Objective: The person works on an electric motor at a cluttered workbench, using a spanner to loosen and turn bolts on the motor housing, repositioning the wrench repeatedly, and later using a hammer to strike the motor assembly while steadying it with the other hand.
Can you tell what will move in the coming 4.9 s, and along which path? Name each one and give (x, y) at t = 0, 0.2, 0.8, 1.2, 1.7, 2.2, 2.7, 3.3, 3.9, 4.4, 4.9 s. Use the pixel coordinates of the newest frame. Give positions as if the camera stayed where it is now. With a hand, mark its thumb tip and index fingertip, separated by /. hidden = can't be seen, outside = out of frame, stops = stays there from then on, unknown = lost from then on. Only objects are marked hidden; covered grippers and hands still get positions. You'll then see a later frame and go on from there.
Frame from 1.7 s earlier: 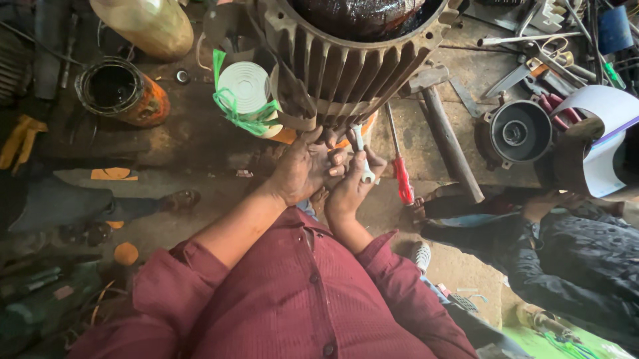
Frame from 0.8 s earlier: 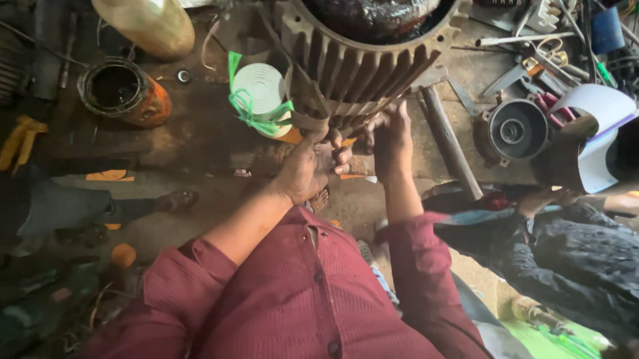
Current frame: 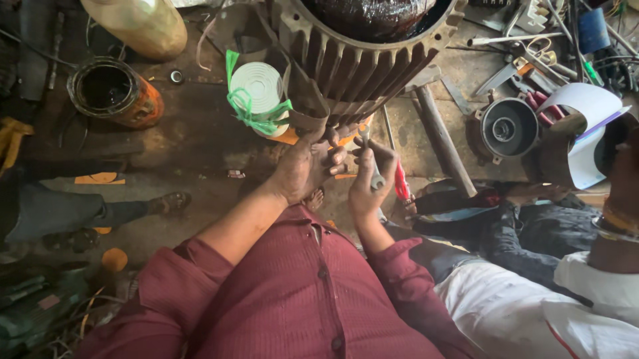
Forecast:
small silver open-ended spanner: (371, 160) (364, 154) (350, 154) (372, 151) (400, 123) (356, 152) (346, 148) (345, 150) (380, 119) (380, 144) (365, 150)
left hand: (317, 127)/(330, 144) (317, 124)/(331, 143) (310, 125)/(325, 146) (313, 122)/(326, 142) (315, 124)/(325, 139) (317, 123)/(328, 145) (311, 129)/(308, 151) (308, 129)/(316, 150) (322, 131)/(328, 151) (318, 127)/(332, 144) (315, 124)/(326, 144)
right hand: (369, 153)/(370, 143) (362, 149)/(365, 138) (350, 148)/(354, 131) (377, 129)/(365, 124) (398, 109)/(391, 115) (354, 153)/(361, 140) (350, 155)/(351, 134) (350, 158)/(347, 138) (387, 89)/(372, 94) (386, 147)/(384, 140) (365, 149)/(365, 141)

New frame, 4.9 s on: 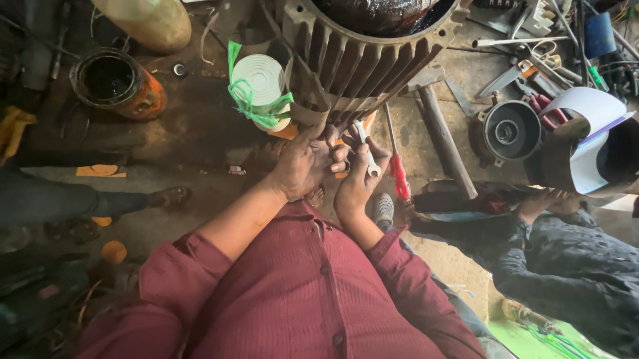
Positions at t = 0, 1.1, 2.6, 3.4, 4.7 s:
small silver open-ended spanner: (366, 149) (381, 149) (410, 137) (368, 145) (376, 151)
finned electric motor: (364, 42) (367, 46) (367, 45) (378, 42) (392, 45)
left hand: (317, 121)/(328, 142) (319, 127)/(330, 148) (325, 127)/(333, 144) (326, 127)/(336, 143) (334, 134)/(343, 150)
right hand: (366, 148)/(367, 140) (387, 156)/(387, 151) (423, 118)/(421, 120) (373, 154)/(366, 140) (380, 150)/(367, 150)

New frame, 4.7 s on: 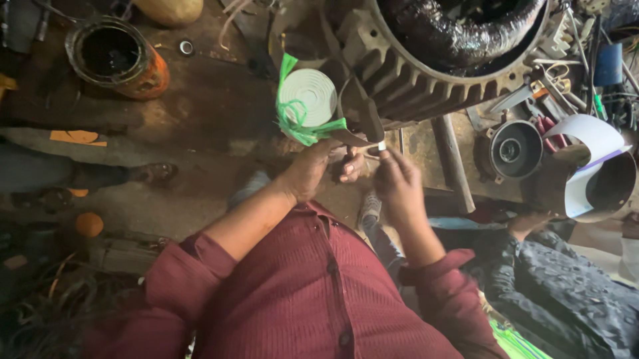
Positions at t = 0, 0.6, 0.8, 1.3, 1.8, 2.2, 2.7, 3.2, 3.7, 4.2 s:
small silver open-ended spanner: (382, 155) (432, 149) (373, 156) (369, 155) (371, 155) (372, 154) (372, 153) (368, 152) (398, 134) (369, 151)
finned electric motor: (429, 60) (424, 51) (422, 48) (425, 51) (426, 56) (415, 49) (418, 46) (423, 45) (417, 40) (415, 41)
left hand: (346, 136)/(353, 152) (342, 132)/(352, 146) (338, 127)/(351, 144) (338, 128)/(352, 146) (336, 130)/(351, 146) (337, 131)/(348, 144) (335, 126)/(348, 144) (336, 125)/(347, 143) (342, 123)/(352, 139) (338, 121)/(351, 139)
right hand: (387, 154)/(373, 152) (434, 130)/(420, 136) (375, 157)/(362, 157) (372, 155)/(360, 153) (375, 147)/(364, 150) (416, 113)/(415, 113) (373, 145)/(364, 149) (373, 144)/(364, 137) (402, 137)/(399, 143) (376, 140)/(367, 144)

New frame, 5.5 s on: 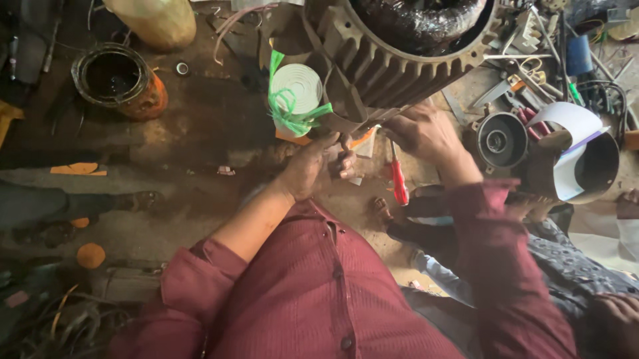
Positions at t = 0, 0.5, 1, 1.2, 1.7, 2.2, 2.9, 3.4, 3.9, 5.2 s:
small silver open-ended spanner: (391, 126) (361, 152) (368, 149) (370, 149) (390, 130) (374, 148) (371, 150) (367, 158) (364, 165) (351, 159)
finned electric motor: (401, 50) (392, 48) (396, 52) (393, 58) (402, 58) (394, 55) (401, 61) (403, 61) (397, 63) (393, 62)
left hand: (333, 134)/(344, 148) (331, 129)/(344, 144) (330, 132)/(343, 143) (329, 135)/(340, 149) (332, 140)/(345, 150) (329, 135)/(342, 144) (329, 136)/(350, 140) (336, 143)/(351, 151) (339, 141)/(343, 153) (319, 135)/(320, 156)
right hand: (388, 130)/(387, 120) (368, 142)/(358, 149) (374, 136)/(365, 143) (370, 140)/(371, 141) (385, 133)/(386, 122) (375, 144)/(380, 141) (370, 143)/(374, 139) (410, 92)/(411, 76) (366, 150)/(354, 152) (358, 139)/(347, 141)

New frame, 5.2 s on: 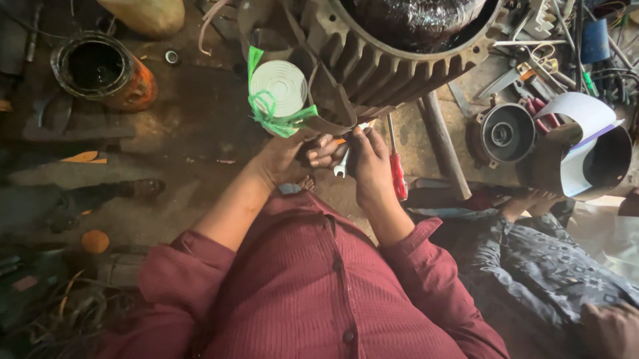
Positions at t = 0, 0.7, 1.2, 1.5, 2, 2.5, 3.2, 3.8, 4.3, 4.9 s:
small silver open-ended spanner: (349, 152) (365, 140) (364, 140) (368, 143) (370, 146) (385, 139) (369, 140) (386, 141) (372, 141) (370, 134)
finned electric motor: (394, 50) (385, 46) (390, 48) (398, 56) (405, 59) (399, 48) (396, 44) (411, 53) (395, 40) (398, 39)
left hand: (315, 127)/(316, 148) (315, 123)/(319, 143) (314, 122)/(310, 145) (312, 138)/(319, 153) (304, 137)/(321, 149) (318, 134)/(323, 148) (312, 118)/(321, 145) (316, 129)/(343, 142) (313, 124)/(323, 142) (325, 122)/(337, 137)
right hand: (357, 130)/(345, 132) (369, 129)/(361, 139) (364, 132)/(368, 130) (366, 135)/(372, 134) (368, 144)/(374, 141) (379, 131)/(388, 130) (365, 133)/(373, 137) (378, 135)/(382, 133) (369, 137)/(378, 140) (369, 128)/(375, 132)

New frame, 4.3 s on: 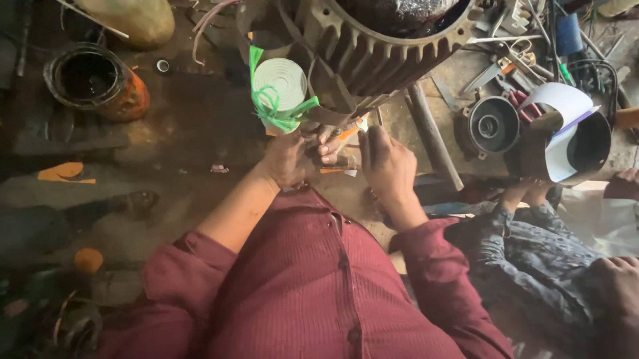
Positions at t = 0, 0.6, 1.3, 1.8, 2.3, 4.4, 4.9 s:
small silver open-ended spanner: (364, 140) (362, 133) (362, 134) (360, 135) (369, 143) (345, 205) (333, 208)
finned electric motor: (381, 40) (384, 39) (387, 44) (381, 45) (389, 54) hidden hidden
left hand: (306, 125)/(317, 143) (317, 123)/(330, 137) (303, 118)/(323, 146) (302, 122)/(322, 146) (310, 130)/(328, 151) unknown
right hand: (362, 136)/(370, 138) (360, 127)/(367, 130) (359, 141)/(368, 124) (355, 135)/(363, 135) (365, 147)/(370, 141) (341, 210)/(345, 213) (329, 212)/(333, 216)

